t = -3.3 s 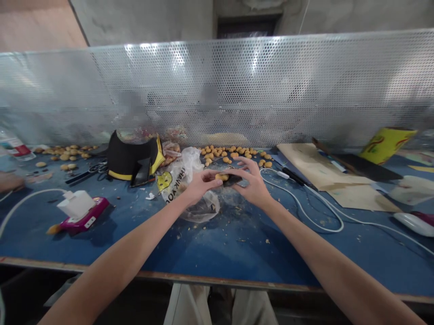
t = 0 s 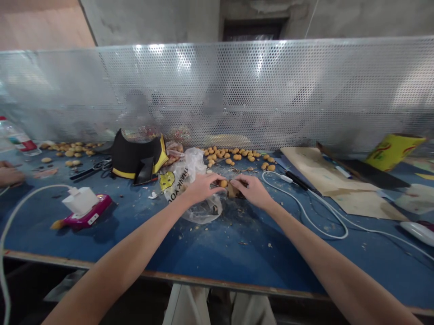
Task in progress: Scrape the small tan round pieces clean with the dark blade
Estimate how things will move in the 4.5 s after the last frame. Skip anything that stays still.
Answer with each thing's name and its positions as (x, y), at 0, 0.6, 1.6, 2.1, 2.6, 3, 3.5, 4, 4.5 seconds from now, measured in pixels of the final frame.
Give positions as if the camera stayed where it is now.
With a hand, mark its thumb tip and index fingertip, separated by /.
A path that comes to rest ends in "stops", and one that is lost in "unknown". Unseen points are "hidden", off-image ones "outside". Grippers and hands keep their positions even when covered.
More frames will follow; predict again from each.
small tan oval piece: (223, 183) (229, 180) hidden hidden (223, 180) (224, 183) (224, 183) (222, 178) (212, 184)
dark flat scraping blade: (234, 187) (240, 187) (229, 181) (228, 182) (231, 182) (232, 184) (235, 188) (239, 177) (234, 178)
left hand: (225, 190)/(227, 180) (233, 188)/(231, 176) (225, 177)/(221, 182) (225, 176)/(224, 187) (228, 184)/(224, 180) (228, 188)/(224, 184) (226, 185)/(224, 181) (221, 181)/(226, 176) (218, 170)/(218, 187)
right hand: (232, 180)/(233, 188) (238, 179)/(237, 183) (228, 187)/(223, 173) (227, 186)/(221, 176) (228, 187)/(229, 185) (229, 189)/(232, 191) (232, 183)/(240, 194) (233, 183)/(235, 167) (237, 183)/(236, 184)

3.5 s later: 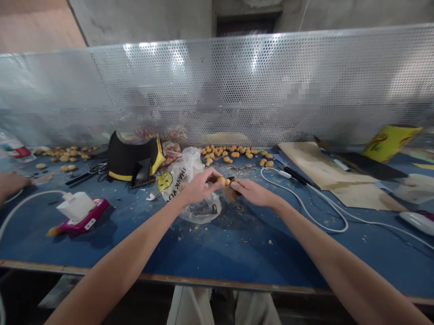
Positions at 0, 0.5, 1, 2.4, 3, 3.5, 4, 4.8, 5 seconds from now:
small tan oval piece: (222, 181) (220, 177) (210, 183) (205, 179) hidden hidden hidden (209, 181) (209, 177)
dark flat scraping blade: (233, 186) (237, 174) (232, 176) (228, 173) (229, 173) (228, 175) (227, 174) (228, 176) (229, 180)
left hand: (224, 183)/(223, 179) (219, 179)/(224, 174) (215, 169)/(216, 185) (219, 173)/(214, 183) (220, 174)/(219, 166) (221, 177)/(224, 164) (221, 177)/(220, 162) (226, 181)/(221, 184) (224, 178)/(222, 174)
right hand: (231, 181)/(238, 191) (232, 181)/(233, 164) (235, 180)/(235, 182) (237, 173)/(240, 179) (239, 168)/(241, 154) (233, 178)/(230, 165) (234, 177)/(231, 161) (228, 178)/(222, 178) (227, 181)/(223, 181)

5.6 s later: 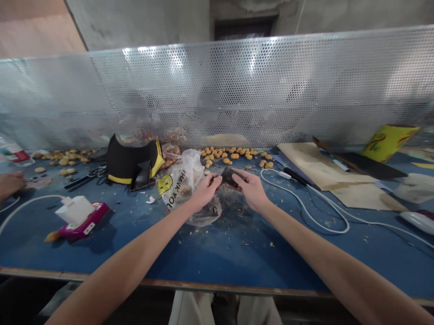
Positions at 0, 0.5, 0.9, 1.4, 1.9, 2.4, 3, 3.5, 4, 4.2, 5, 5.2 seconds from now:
dark flat scraping blade: (230, 177) (229, 176) (232, 181) (226, 188) stops
left hand: (221, 177)/(223, 179) (223, 183)/(224, 177) (224, 184)/(223, 184) (223, 187)/(222, 191) (223, 186)/(218, 193) (221, 185)/(215, 192) (222, 188)/(220, 192) (220, 186)/(218, 192) (220, 183)/(219, 187) (222, 187)/(220, 190) (222, 181)/(222, 185) (222, 181)/(221, 186)
right hand: (232, 176)/(229, 170) (234, 177)/(230, 172) (232, 180)/(225, 173) (230, 187)/(217, 176) (233, 188)/(217, 178) (233, 188)/(218, 178) (228, 190)/(216, 175) (233, 191)/(217, 176) (233, 189)/(219, 174) (233, 190)/(218, 175) (235, 190)/(222, 172) (235, 190)/(222, 172)

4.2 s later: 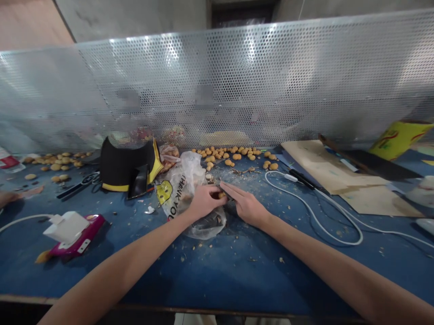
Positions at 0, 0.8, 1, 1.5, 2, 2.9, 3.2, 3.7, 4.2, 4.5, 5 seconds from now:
small tan oval piece: (221, 195) (221, 187) (221, 189) (221, 186) (221, 185) (221, 190) (223, 188) (222, 190) (224, 212) stops
dark flat scraping blade: (229, 200) (230, 196) (230, 198) (230, 198) (229, 196) (230, 198) (235, 187) (238, 192) (244, 199) (239, 204) (232, 216)
left hand: (225, 196)/(223, 199) (225, 190)/(225, 192) (225, 190)/(225, 193) (225, 189)/(226, 192) (226, 190)/(227, 192) (226, 192)/(226, 192) (227, 193)/(226, 187) (227, 197)/(226, 187) (228, 219)/(225, 209) (229, 221)/(221, 213) (227, 218)/(220, 215)
right hand: (238, 198)/(221, 183) (239, 198)/(225, 180) (240, 197)/(225, 180) (239, 197)/(225, 179) (239, 197)/(225, 179) (237, 197)/(223, 179) (238, 190)/(230, 175) (239, 189)/(233, 183) (240, 199)/(232, 194) (239, 206)/(228, 197) (239, 217)/(222, 209)

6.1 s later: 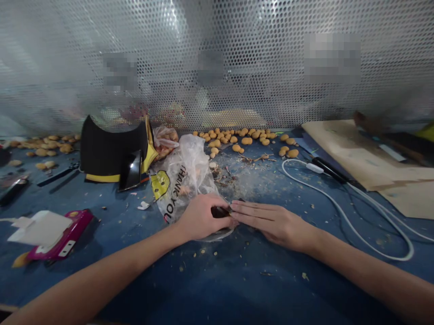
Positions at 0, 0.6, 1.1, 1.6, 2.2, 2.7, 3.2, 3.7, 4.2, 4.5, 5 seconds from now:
dark flat scraping blade: (241, 207) (242, 207) (242, 207) (242, 208) (240, 209) (242, 210) (245, 210) (244, 221) (248, 222) (245, 220) (249, 222)
right hand: (257, 222)/(234, 214) (259, 224)/(235, 219) (261, 225)/(237, 220) (263, 223)/(239, 219) (259, 223)/(237, 220) (259, 223)/(237, 219) (259, 222)/(236, 220) (257, 220)/(232, 219) (260, 220)/(235, 220) (261, 221)/(235, 221) (263, 222)/(238, 224)

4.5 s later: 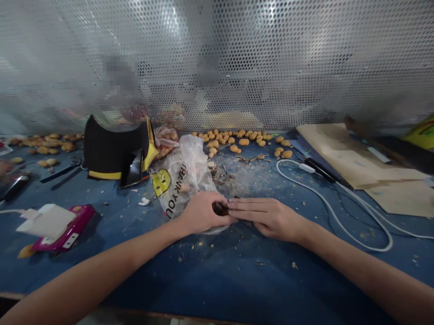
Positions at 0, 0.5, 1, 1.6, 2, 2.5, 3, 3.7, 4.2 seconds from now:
dark flat scraping blade: (240, 214) (243, 216) (244, 219) (248, 219) (249, 219) (244, 220) (250, 217) stops

